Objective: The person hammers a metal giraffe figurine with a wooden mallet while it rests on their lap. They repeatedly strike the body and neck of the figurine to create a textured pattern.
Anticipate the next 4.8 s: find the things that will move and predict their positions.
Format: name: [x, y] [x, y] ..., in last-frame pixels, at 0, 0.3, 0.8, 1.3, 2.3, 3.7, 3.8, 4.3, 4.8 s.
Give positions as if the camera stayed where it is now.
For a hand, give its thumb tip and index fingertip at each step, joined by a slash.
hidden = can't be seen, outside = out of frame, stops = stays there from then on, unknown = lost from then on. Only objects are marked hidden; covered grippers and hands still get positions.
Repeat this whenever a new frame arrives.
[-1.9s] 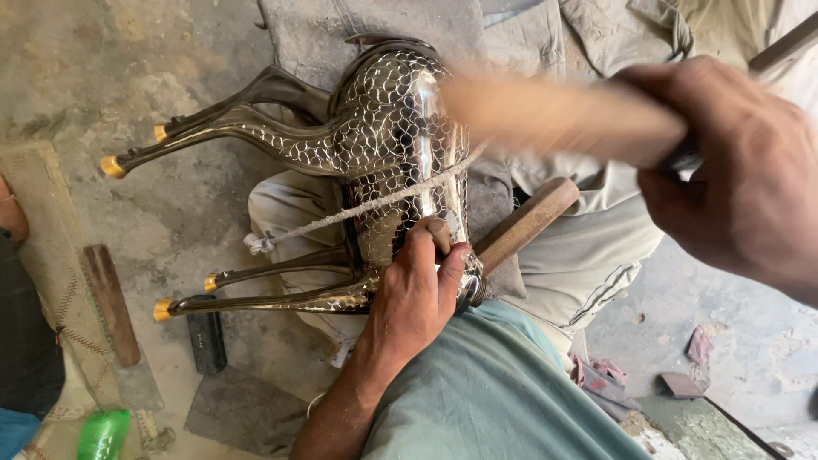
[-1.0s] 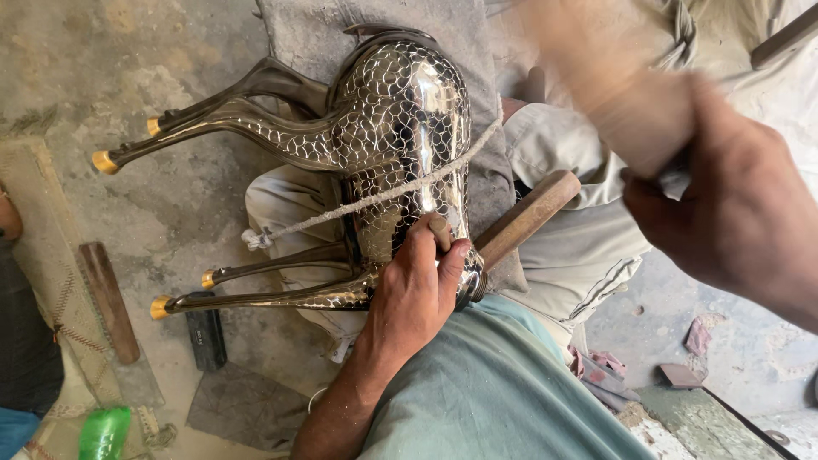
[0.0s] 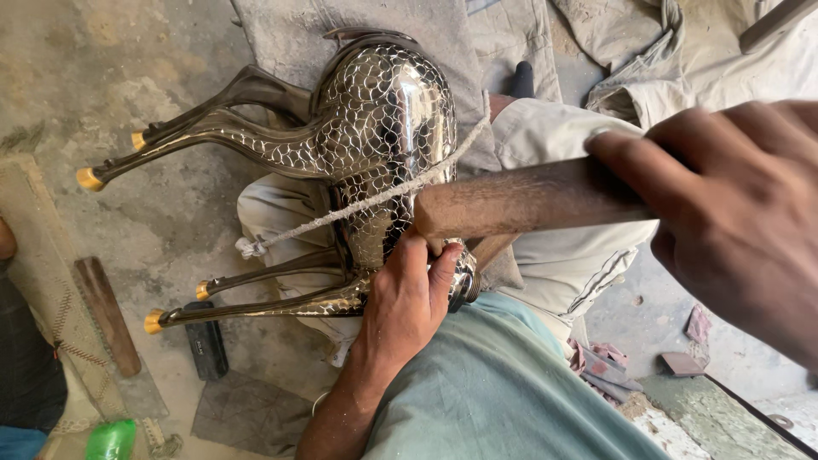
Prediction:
flat wooden mallet: [607, 190] [598, 193] [615, 179] [553, 193] [569, 156] [570, 218] [588, 216] [563, 218] [576, 223]
small wooden-handled chisel: [435, 244] [433, 240] [414, 248] [418, 256] [419, 249] [423, 260] [423, 260] hidden hidden
left hand: [458, 255]/[436, 248] [453, 256]/[433, 236] [439, 253]/[419, 251] [440, 257]/[423, 250] [445, 258]/[425, 248] [445, 265]/[427, 245] [444, 267]/[421, 244] [443, 269]/[431, 251] [439, 264]/[422, 238]
right hand: [658, 199]/[619, 133] [656, 216]/[615, 163] [661, 220]/[659, 154] [587, 187]/[564, 131] [596, 187]/[572, 145] [621, 220]/[599, 165] [626, 222]/[597, 167] [623, 229]/[595, 171] [622, 233]/[596, 172]

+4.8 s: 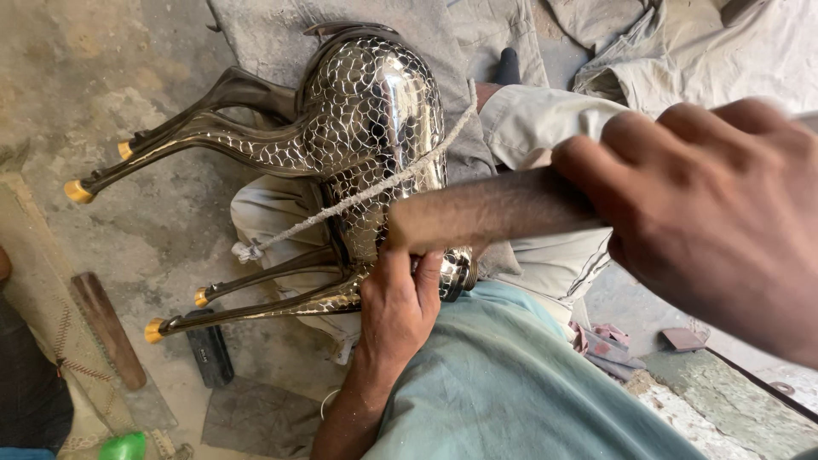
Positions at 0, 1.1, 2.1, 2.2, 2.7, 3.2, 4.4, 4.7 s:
flat wooden mallet: [569, 197] [595, 183] [566, 118] [570, 131] [578, 121] [577, 116] [701, 88] [631, 190]
small wooden-handled chisel: hidden [369, 235] [412, 228] [414, 228] [416, 226] [414, 226] [261, 299] [272, 313]
left hand: [437, 250]/[418, 225] [397, 239]/[378, 229] [433, 242]/[413, 219] [435, 243]/[415, 220] [435, 239]/[419, 217] [431, 242]/[415, 217] [288, 286]/[260, 275] [301, 303]/[270, 291]
right hand: [615, 203]/[585, 144] [630, 192]/[624, 141] [587, 143]/[569, 103] [589, 145]/[572, 98] [608, 136]/[591, 83] [618, 148]/[589, 98] [641, 155]/[664, 160] [589, 200]/[602, 196]

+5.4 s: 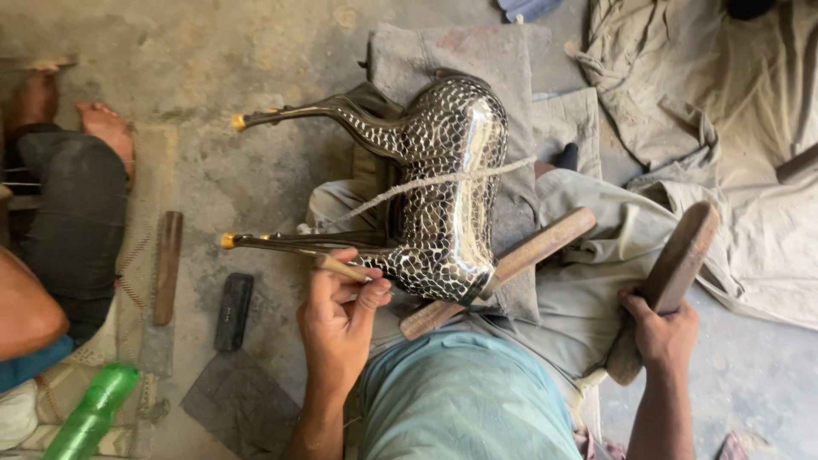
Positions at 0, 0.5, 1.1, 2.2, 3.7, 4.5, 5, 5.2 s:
flat wooden mallet: [667, 286] [669, 278] [671, 195] [562, 143] [575, 180] [581, 248] [608, 220] [623, 197]
small wooden-handled chisel: [348, 271] [409, 212] [457, 180] [461, 180] [463, 189] [389, 192] [396, 201] [401, 193]
left hand: [380, 280]/[358, 255] [429, 222]/[412, 182] [474, 190]/[466, 164] [474, 194]/[470, 180] [478, 197]/[470, 179] [409, 197]/[397, 177] [418, 209]/[405, 188] [421, 199]/[408, 182]
right hand: [623, 286]/[636, 289] [626, 276]/[639, 283] [628, 240]/[660, 211] [585, 159]/[570, 127] [611, 185]/[606, 162] [599, 247]/[581, 221] [631, 230]/[618, 204] [635, 229]/[643, 180]

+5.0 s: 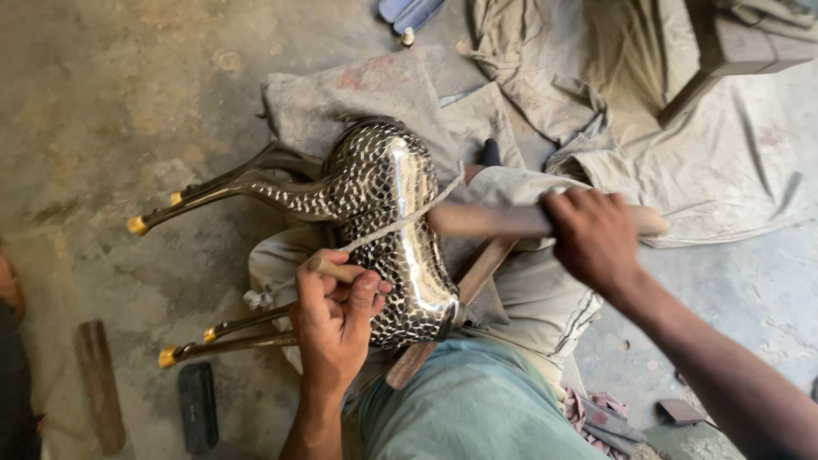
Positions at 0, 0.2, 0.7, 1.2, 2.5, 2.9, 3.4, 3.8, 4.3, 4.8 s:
flat wooden mallet: [543, 220] [551, 199] [541, 195] [530, 195] [515, 185] [529, 150] [523, 209] [512, 210] [515, 221] [507, 208]
small wooden-handled chisel: [345, 273] [348, 264] [398, 248] [394, 250] [391, 259] [390, 255] [392, 259] [393, 262] stops
left hand: [370, 276]/[350, 256] [370, 265]/[351, 249] [416, 253]/[400, 240] [415, 253]/[400, 243] [410, 264]/[394, 256] [412, 266]/[394, 255] [410, 269]/[394, 249] [409, 268]/[393, 244] [413, 272]/[398, 266] [410, 268]/[397, 255]
right hand: [565, 225]/[548, 205] [568, 226]/[564, 181] [559, 191]/[526, 162] [559, 193]/[533, 154] [555, 190]/[503, 139] [556, 195]/[512, 147] [559, 209]/[515, 167] [547, 212]/[517, 171] [556, 227]/[524, 181] [551, 224]/[525, 175]

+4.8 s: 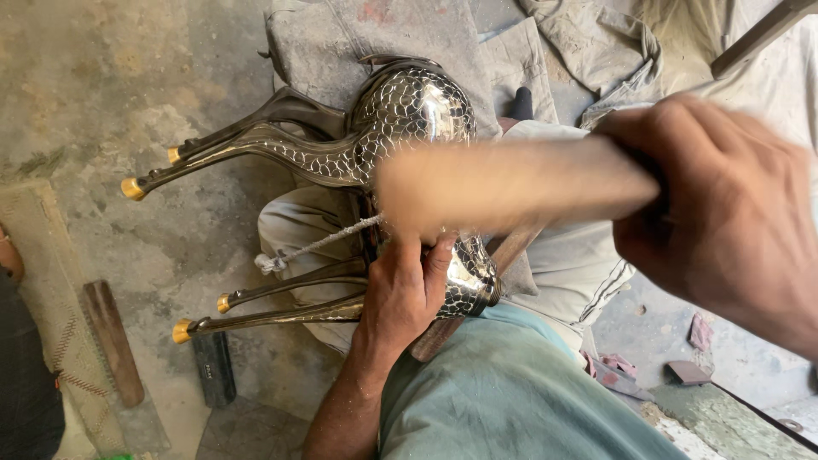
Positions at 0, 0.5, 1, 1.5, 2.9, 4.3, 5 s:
flat wooden mallet: [582, 176] [594, 183] [582, 178] [609, 161] [608, 184] [636, 225] [635, 227]
small wooden-handled chisel: [430, 239] [430, 241] [427, 232] [436, 244] [437, 240] [286, 345] [454, 236]
left hand: [452, 241]/[436, 225] [446, 248]/[431, 231] [451, 246]/[433, 234] [458, 257]/[443, 237] [454, 256]/[439, 230] [307, 333]/[277, 325] [474, 247]/[454, 212]
right hand: [636, 197]/[612, 136] [639, 188]/[605, 137] [626, 193]/[593, 143] [604, 146]/[587, 126] [627, 196]/[612, 140] [601, 234]/[618, 226] [604, 236]/[611, 229]

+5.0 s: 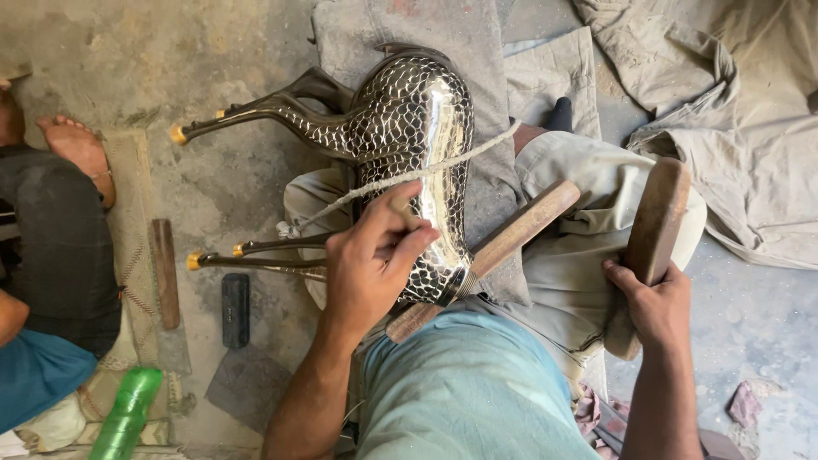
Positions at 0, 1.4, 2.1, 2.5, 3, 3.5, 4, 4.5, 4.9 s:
flat wooden mallet: [647, 256] [573, 130] [578, 143] [659, 57] [650, 90] [609, 169] [624, 169] [597, 192] [597, 208]
small wooden-handled chisel: [409, 215] hidden hidden [453, 193] [454, 194] [387, 191] [439, 208] [434, 212] [430, 217]
left hand: [428, 230]/[412, 192] [467, 205]/[458, 172] [467, 212]/[457, 177] [467, 209]/[458, 181] [465, 211]/[457, 185] [419, 193]/[403, 182] [460, 213]/[443, 196] [456, 217]/[441, 201] [449, 217]/[440, 203]
right hand: [609, 259]/[621, 255] [585, 142]/[575, 100] [608, 156]/[582, 111] [583, 119]/[593, 83] [585, 145]/[582, 118] [644, 191]/[644, 144] [667, 210]/[657, 117] [649, 191]/[609, 148] [642, 228]/[607, 159]

